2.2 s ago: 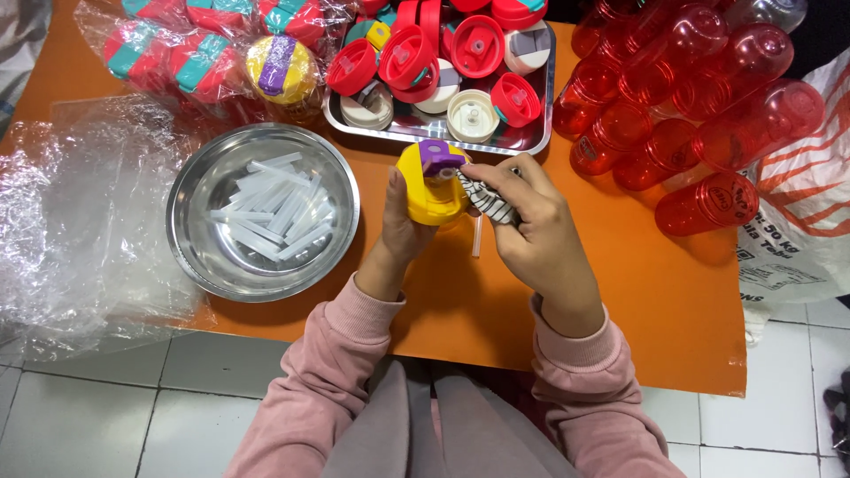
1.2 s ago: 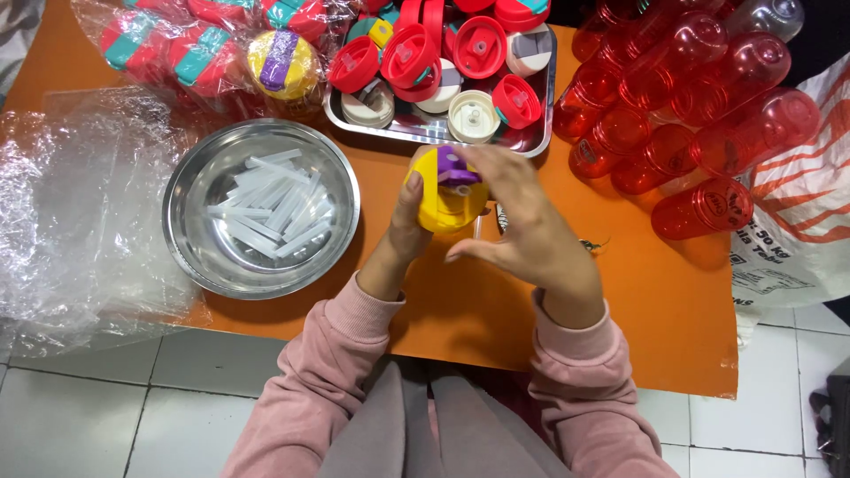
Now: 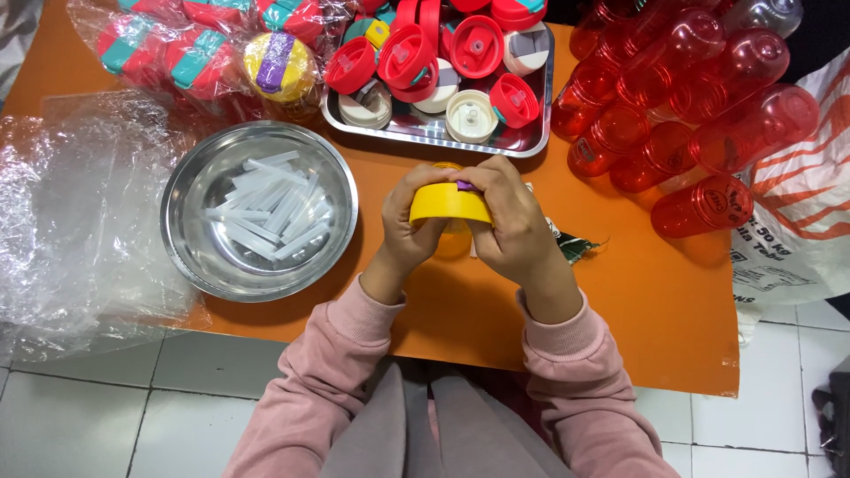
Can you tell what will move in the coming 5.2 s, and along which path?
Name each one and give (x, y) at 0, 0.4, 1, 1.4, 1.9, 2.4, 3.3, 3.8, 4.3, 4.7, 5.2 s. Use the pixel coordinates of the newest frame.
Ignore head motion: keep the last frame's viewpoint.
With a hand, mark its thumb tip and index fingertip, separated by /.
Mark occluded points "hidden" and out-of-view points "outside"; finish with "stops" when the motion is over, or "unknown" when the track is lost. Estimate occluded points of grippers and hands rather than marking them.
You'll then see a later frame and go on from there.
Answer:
yellow lid with purple flap: (449, 202) (455, 196) (468, 190) (407, 154) (425, 141) (433, 166) (436, 185) (432, 193) (431, 195) (435, 189) (460, 171)
short translucent straw: (473, 248) (473, 248) (473, 248) (473, 248) (479, 238) (544, 167) hidden hidden hidden hidden (480, 150)
left hand: (455, 210)/(451, 173) (449, 196)/(449, 174) (456, 186)/(453, 173) (379, 135)/(401, 132) (381, 147)/(400, 126) (397, 172)/(408, 130) (404, 191)/(442, 140) (413, 207)/(431, 147) (423, 215)/(431, 149) (430, 212)/(430, 141) (438, 228)/(426, 136)
right hand: (459, 202)/(455, 177) (453, 190)/(459, 168) (457, 192)/(464, 152) (496, 193)/(495, 199) (459, 225)/(479, 225) (547, 157)/(546, 154) (477, 186)/(476, 181) (471, 191)/(470, 190) (468, 191)/(470, 190) (468, 191)/(483, 162) (458, 224)/(470, 128)

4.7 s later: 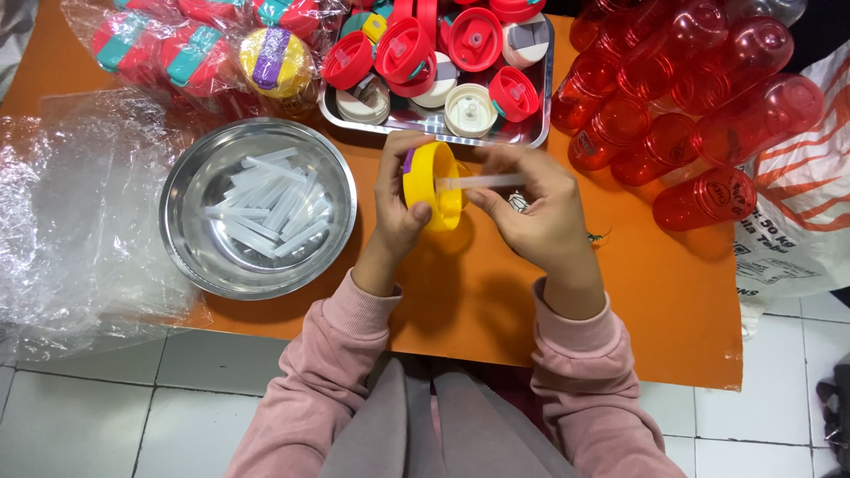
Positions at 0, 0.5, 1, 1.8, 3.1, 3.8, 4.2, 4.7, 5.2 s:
yellow lid with purple flap: (432, 186) (457, 167) (534, 151) (454, 190) (461, 189) stops
short translucent straw: (481, 182) (456, 142) (481, 137) hidden hidden hidden hidden hidden hidden
left hand: (427, 209)/(427, 137) (434, 225)/(422, 132) (457, 236)/(441, 156) (457, 235)/(468, 166) (463, 235)/(469, 174) stops
right hand: (465, 187)/(480, 158) (455, 221)/(467, 124) (508, 203)/(576, 111) (456, 234)/(433, 177) (458, 224)/(453, 193) (466, 220)/(469, 198) (454, 227)/(466, 194) (453, 226)/(475, 194) (476, 216)/(475, 193)

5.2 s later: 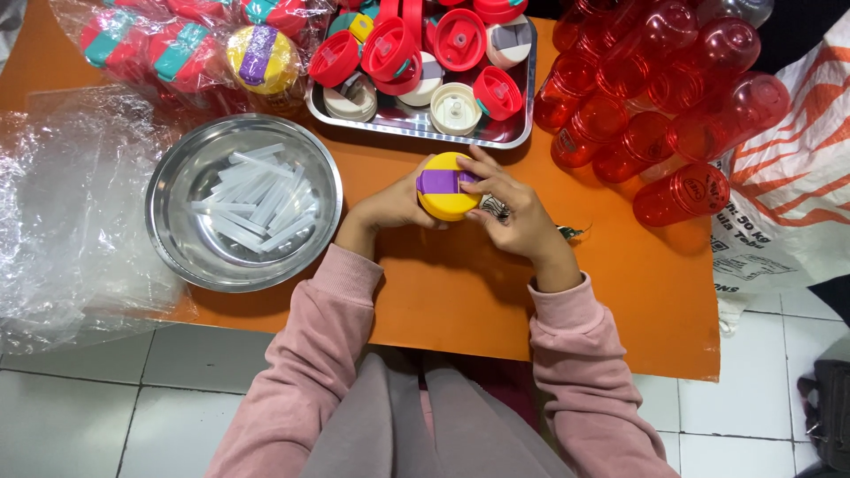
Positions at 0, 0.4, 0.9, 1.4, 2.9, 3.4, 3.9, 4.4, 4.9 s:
yellow lid with purple flap: (449, 186) (449, 186) (449, 185) (450, 185) (452, 187) (465, 163) (460, 195) (459, 194) (455, 162)
left hand: (449, 237)/(457, 175) (442, 228)/(454, 172) (448, 233)/(454, 175) (451, 231)/(458, 171) (445, 235)/(457, 177) (471, 194)/(453, 149) (467, 232)/(469, 183) (465, 231)/(468, 194) (471, 209)/(450, 151)
right hand: (463, 213)/(462, 191) (431, 216)/(458, 189) (435, 223)/(446, 193) (427, 215)/(446, 186) (432, 220)/(446, 172) (435, 161)/(461, 124) (435, 221)/(423, 175) (436, 219)/(423, 175) (455, 198)/(442, 136)

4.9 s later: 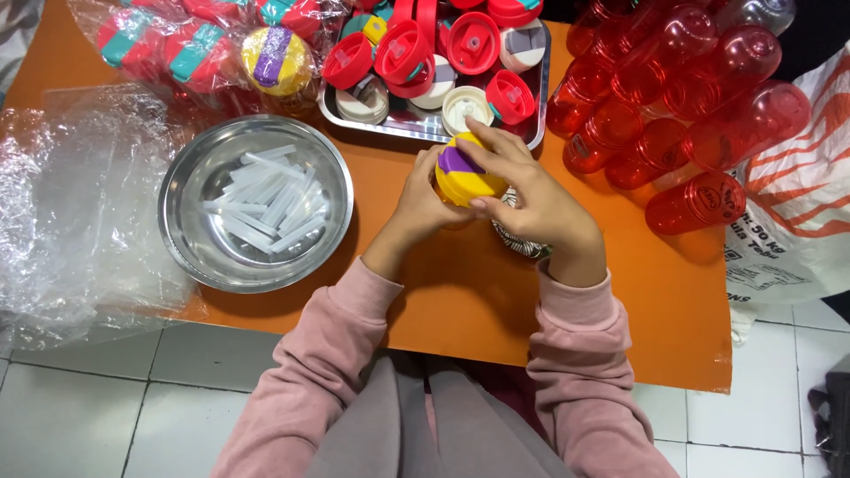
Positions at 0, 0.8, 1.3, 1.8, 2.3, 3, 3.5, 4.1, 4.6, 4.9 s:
yellow lid with purple flap: (470, 169) (464, 176) (467, 183) (470, 184) (479, 192) (462, 191) (438, 195) (463, 192) stops
clear plastic bag: hidden hidden hidden hidden hidden hidden hidden (57, 216) (35, 207) (47, 201)
left hand: (483, 214)/(464, 157) (472, 212)/(454, 156) (475, 218)/(459, 161) (478, 226)/(465, 164) (480, 231)/(474, 175) (473, 251)/(478, 184) (411, 301)/(414, 258) (139, 247)/(54, 202) (43, 254)/(55, 245) (39, 250)/(73, 243)
right hand: (469, 204)/(458, 142) (435, 200)/(445, 136) (465, 228)/(457, 147) (462, 233)/(463, 141) (463, 233)/(487, 165) (427, 232)/(474, 170) (374, 196)/(383, 162) (157, 248)/(157, 235) (118, 263)/(87, 221) (84, 272)/(57, 218)

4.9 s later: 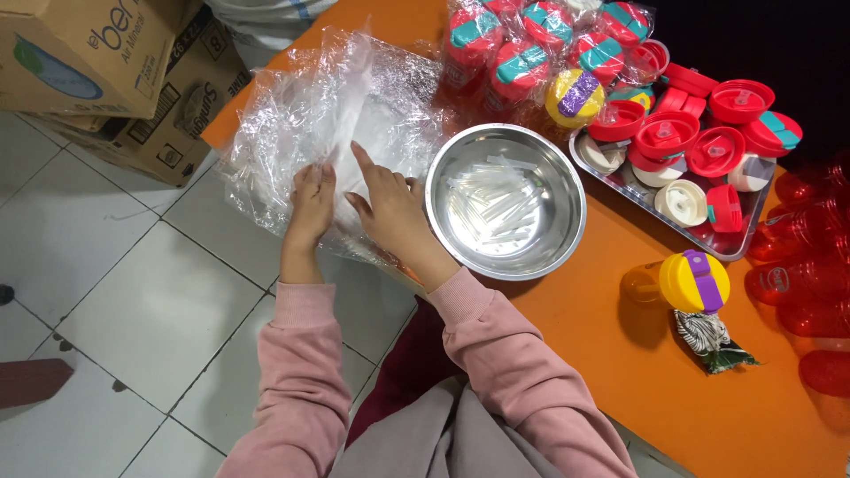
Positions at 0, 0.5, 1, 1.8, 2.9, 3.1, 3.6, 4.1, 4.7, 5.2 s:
clear plastic bag: (343, 126) (334, 119) (479, 149) (589, 235) (694, 258) (708, 259) (680, 247) (774, 262) (740, 240) (707, 245)
left hand: (330, 163)/(326, 163) (323, 154)/(323, 150) (366, 179)/(344, 153) (507, 199)/(498, 185) (593, 318)/(584, 315) (595, 304)/(602, 307) (581, 323)/(598, 287) (712, 344)/(745, 211) (688, 282)/(684, 192) (659, 241)/(675, 207)
right hand: (351, 195)/(360, 146) (374, 181)/(385, 157) (533, 175)/(516, 170) (724, 263)/(691, 262) (788, 254)/(774, 222) outside/(824, 244) (771, 270)/(774, 269) (814, 281)/(819, 274) (777, 269)/(772, 267) (769, 278)/(771, 247)

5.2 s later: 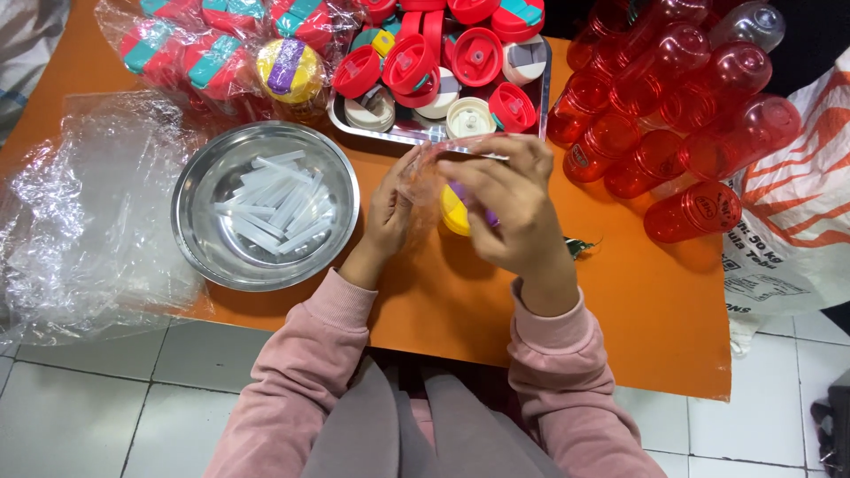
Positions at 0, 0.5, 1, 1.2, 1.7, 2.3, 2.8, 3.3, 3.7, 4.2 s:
yellow lid with purple flap: (465, 207) (465, 207) (465, 207) (465, 207) (468, 201) (586, 147) (568, 169) (540, 177) (502, 180) (492, 176)
transparent amber bottle: hidden hidden hidden hidden hidden (527, 140) (502, 164) (477, 176) (446, 183) (439, 180)
clear plastic bag: (428, 179) (430, 174) (418, 171) (405, 177) (406, 160) (439, 160) (440, 176) (447, 195) stops
left hand: (404, 190)/(417, 146) (413, 207)/(427, 157) (391, 193)/(408, 141) (378, 181)/(394, 135) (373, 181)/(379, 133) (392, 181)/(394, 142) (407, 192)/(413, 148) (419, 202)/(430, 159) (412, 206)/(413, 157) (435, 211)/(416, 157)
right hand: (470, 193)/(437, 167) (467, 175)/(422, 164) (473, 163)/(464, 171) (496, 167)/(495, 173) (451, 239)/(474, 165) (547, 185)/(595, 104) (536, 220)/(581, 131) (515, 220)/(530, 144) (474, 226)/(497, 142) (470, 221)/(503, 123)

